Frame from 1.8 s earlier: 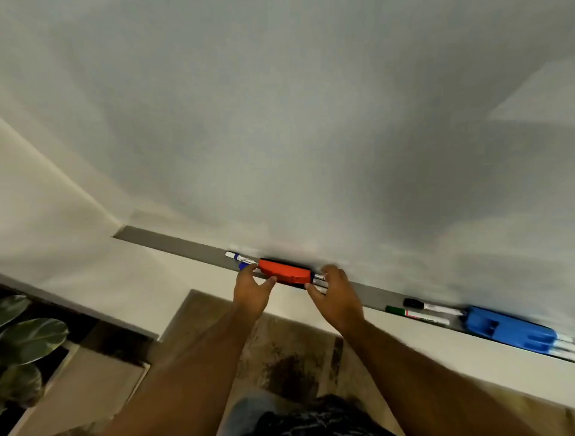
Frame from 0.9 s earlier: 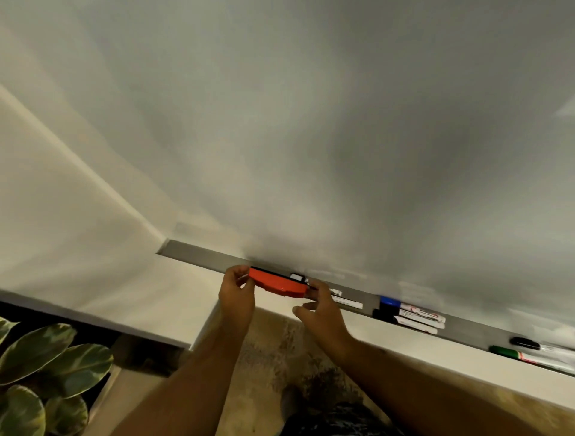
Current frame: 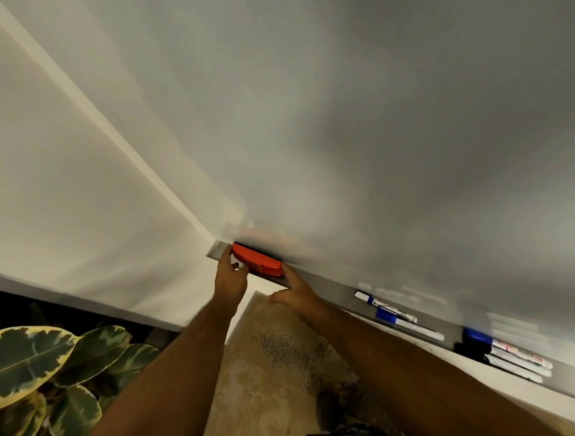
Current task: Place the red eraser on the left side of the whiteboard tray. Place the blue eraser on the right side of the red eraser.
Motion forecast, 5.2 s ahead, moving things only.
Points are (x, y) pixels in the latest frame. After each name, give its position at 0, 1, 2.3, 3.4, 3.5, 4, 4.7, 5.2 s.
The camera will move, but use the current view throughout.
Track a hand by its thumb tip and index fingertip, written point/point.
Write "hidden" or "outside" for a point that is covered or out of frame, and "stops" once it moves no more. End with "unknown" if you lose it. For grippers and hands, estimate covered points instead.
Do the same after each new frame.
blue eraser: hidden hidden outside (510, 348) (472, 335) (320, 288) (305, 280) (305, 280)
left hand: (246, 268)/(238, 246) (246, 279)/(246, 253) outside (508, 372)/(496, 337) (465, 355)/(452, 323) (310, 305)/(301, 279) (355, 307)/(357, 296) (369, 305)/(373, 294)
right hand: (264, 300)/(276, 264) (269, 305)/(276, 279) outside (574, 420)/outside (518, 403)/(534, 355) (341, 328)/(351, 298) (388, 341)/(384, 331) (432, 339)/(430, 327)

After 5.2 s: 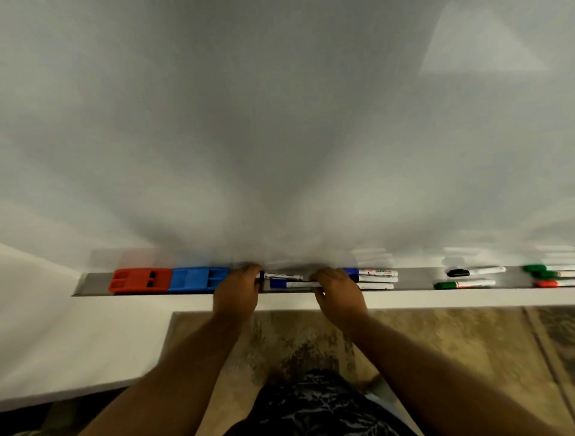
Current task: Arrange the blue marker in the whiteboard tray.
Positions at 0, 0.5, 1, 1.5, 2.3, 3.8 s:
blue marker: (280, 276) (283, 285) (302, 284) (309, 286) (300, 287) (293, 289)
blue marker: (296, 284) (300, 287) (347, 279) (379, 276) (361, 269) (294, 272)
blue marker: (370, 271) (370, 271) (370, 271) (370, 271) (372, 288) (293, 282)
left hand: (259, 280)/(261, 270) (256, 284)/(260, 277) (293, 291)/(290, 273) (297, 289)/(299, 278) (286, 290)/(293, 282) (271, 288)/(268, 274)
right hand: (315, 288)/(312, 279) (313, 290)/(311, 283) (354, 291)/(355, 282) (394, 283)/(382, 273) (386, 290)/(376, 269) (319, 285)/(309, 268)

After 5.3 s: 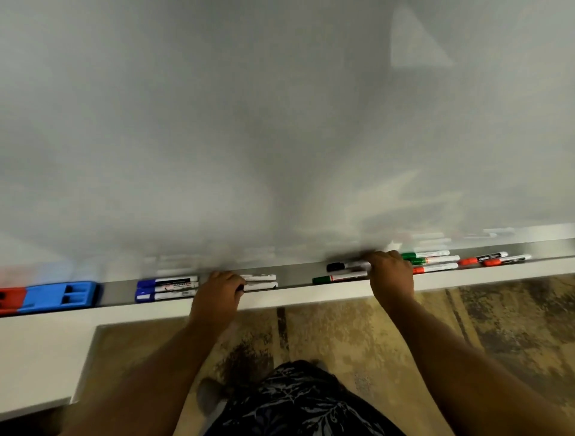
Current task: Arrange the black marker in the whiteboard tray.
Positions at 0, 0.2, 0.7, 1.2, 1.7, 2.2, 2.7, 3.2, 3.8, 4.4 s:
black marker: (254, 278) (254, 278) (254, 278) (254, 278) (254, 285) (278, 268) (251, 285) (248, 279) (248, 279) (254, 279)
black marker: (255, 287) (254, 287) (276, 279) (237, 289) (210, 300) (231, 280) (239, 289) (250, 287) stops
black marker: (350, 265) (350, 266) (346, 263) (282, 278) (247, 277) (254, 267) (252, 277) (263, 272) (253, 271) (255, 272)
left hand: (241, 288)/(244, 280) (239, 296)/(245, 280) (267, 288)/(255, 268) (219, 295)/(214, 279) (200, 298)/(196, 288) (215, 289)/(211, 282) (222, 301)/(219, 278) (224, 303)/(219, 275) (229, 301)/(218, 271) (245, 296)/(233, 273)
right hand: (376, 272)/(366, 261) (374, 275)/(365, 266) (358, 274)/(357, 266) (298, 282)/(289, 276) (265, 281)/(259, 280) (272, 277)/(274, 283) (271, 277)/(263, 269) (277, 277)/(275, 273) (286, 284)/(278, 271) (286, 284)/(280, 279)

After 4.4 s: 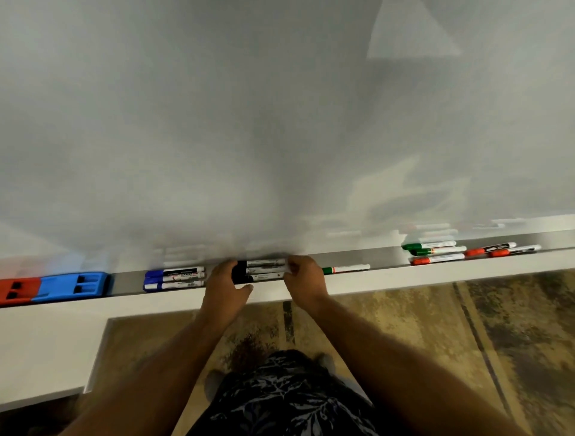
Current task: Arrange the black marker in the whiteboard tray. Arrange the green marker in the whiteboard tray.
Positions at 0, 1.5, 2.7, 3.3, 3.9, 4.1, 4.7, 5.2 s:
green marker: (346, 269) (353, 260) (347, 262) (339, 266) (335, 263) (334, 266) (325, 269) (325, 269)
green marker: (429, 245) (429, 245) (429, 245) (426, 245) (426, 248) (407, 249) (325, 260) (326, 261)
green marker: (439, 251) (439, 251) (439, 251) (435, 258) (431, 254) (417, 260) (331, 266) (332, 263)
left hand: (252, 286)/(240, 264) (339, 257)/(342, 251) (334, 259)/(335, 257) (325, 265)/(327, 261) (321, 270)/(323, 262) (322, 272)/(323, 260) (296, 287)/(295, 264) (291, 288)/(294, 268)
right hand: (292, 274)/(286, 269) (464, 251)/(443, 242) (447, 253)/(441, 248) (446, 262)/(437, 245) (447, 265)/(436, 248) (427, 261)/(417, 247) (344, 267)/(333, 258) (335, 268)/(339, 258)

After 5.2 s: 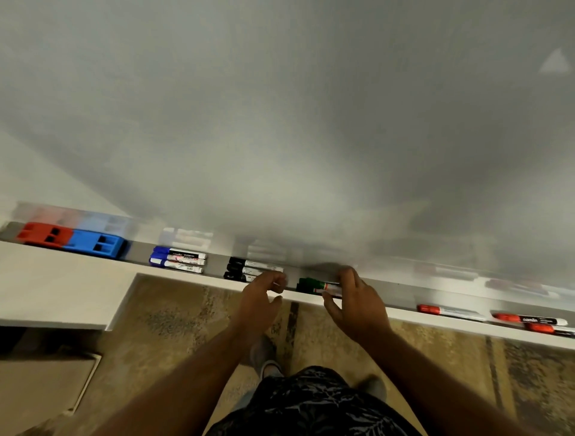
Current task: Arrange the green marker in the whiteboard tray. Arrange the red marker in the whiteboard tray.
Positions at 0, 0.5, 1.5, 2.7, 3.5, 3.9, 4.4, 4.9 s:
green marker: (319, 291) (319, 291) (292, 285) stops
green marker: (322, 282) (319, 283) (296, 279) stops
green marker: (326, 287) (318, 276) (296, 272) stops
red marker: (451, 313) (451, 313) (451, 313) (476, 317) (464, 321) (435, 316) (423, 310) (381, 300)
red marker: (530, 319) (530, 319) (530, 319) (530, 319) (530, 319) (513, 317) (557, 326) (509, 320)
red marker: (551, 330) (551, 330) (551, 330) (551, 330) (551, 330) (551, 330) (527, 320) (483, 311)
left hand: (278, 300)/(286, 280) (287, 306)/(294, 288) (169, 253)/(166, 244) (291, 279)/(291, 279) (435, 313)/(443, 310) (409, 313)/(411, 308) (392, 308)/(400, 306) (354, 297)/(363, 288)
right hand: (328, 292)/(336, 283) (334, 292)/(328, 277) (314, 287)/(312, 281) (421, 309)/(412, 297) (487, 321)/(479, 309) (530, 322)/(522, 315) outside/(559, 326) (510, 328)/(498, 315)

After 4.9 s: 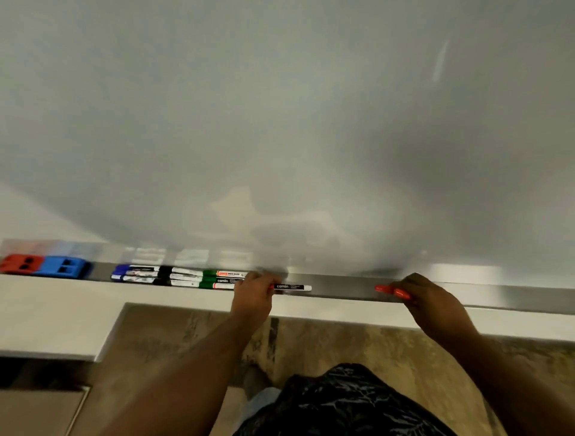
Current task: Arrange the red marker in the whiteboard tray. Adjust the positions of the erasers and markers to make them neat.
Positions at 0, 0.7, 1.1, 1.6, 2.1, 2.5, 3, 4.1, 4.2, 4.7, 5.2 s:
blue marker: (133, 279) (133, 279) (133, 279) (133, 279) (133, 279) (133, 279) (133, 279) (136, 280) (134, 280) (117, 280) (91, 286)
blue marker: (138, 268) (138, 268) (138, 268) (138, 268) (138, 268) (138, 268) (138, 268) (133, 269) (131, 268) (116, 268) (92, 275)
blue marker: (136, 273) (136, 273) (136, 273) (136, 273) (136, 273) (136, 273) (136, 273) (135, 274) (133, 273) (118, 274) (91, 281)
black marker: (180, 277) (180, 277) (180, 277) (180, 277) (180, 277) (180, 277) (180, 277) (176, 277) (174, 277) (163, 278) (125, 283)
black marker: (177, 283) (177, 283) (177, 283) (177, 283) (177, 283) (177, 283) (177, 283) (175, 283) (173, 283) (163, 283) (122, 289)
black marker: (181, 271) (181, 271) (181, 271) (181, 271) (181, 271) (181, 271) (181, 271) (175, 270) (173, 270) (163, 271) (129, 277)
green marker: (218, 286) (218, 286) (218, 286) (218, 286) (218, 286) (218, 286) (218, 286) (211, 284) (208, 284) (193, 287) (176, 295)
green marker: (222, 280) (222, 280) (222, 280) (222, 280) (222, 280) (222, 280) (222, 280) (213, 278) (209, 278) (194, 280) (176, 288)
green marker: (226, 273) (226, 273) (226, 273) (226, 273) (226, 273) (226, 273) (226, 273) (216, 271) (212, 271) (197, 274) (174, 281)
red marker: (289, 287) (255, 287) (255, 287) (255, 287) (255, 287) (255, 287) (255, 287) (260, 288) (255, 288) (247, 290) (208, 300)
red marker: (386, 289) (251, 272) (228, 279) (215, 275) (215, 275) (215, 275) (215, 275) (241, 279) (238, 279) (237, 284) (208, 294)
red marker: (402, 294) (286, 279) (275, 283) (312, 285) (277, 277) (259, 276) (265, 276) (271, 275) (267, 274) (252, 277) (207, 287)
left hand: (272, 288)/(281, 280) (215, 287)/(225, 275) (192, 286)/(200, 278) (196, 289)/(202, 281) (204, 286)/(210, 279) (211, 294)/(216, 289) (194, 297)/(197, 291) (124, 270)/(122, 270) (123, 270)/(122, 271) (116, 273)/(113, 268) (54, 295)/(47, 282)
right hand: (401, 299)/(391, 289) (273, 275)/(273, 274) (266, 282)/(264, 279) (290, 286)/(297, 287) (265, 281)/(270, 278) (261, 283)/(260, 274) (275, 296)/(266, 278) (287, 284)/(291, 285) (283, 282)/(284, 285) (269, 284)/(276, 277) (128, 297)/(126, 291)

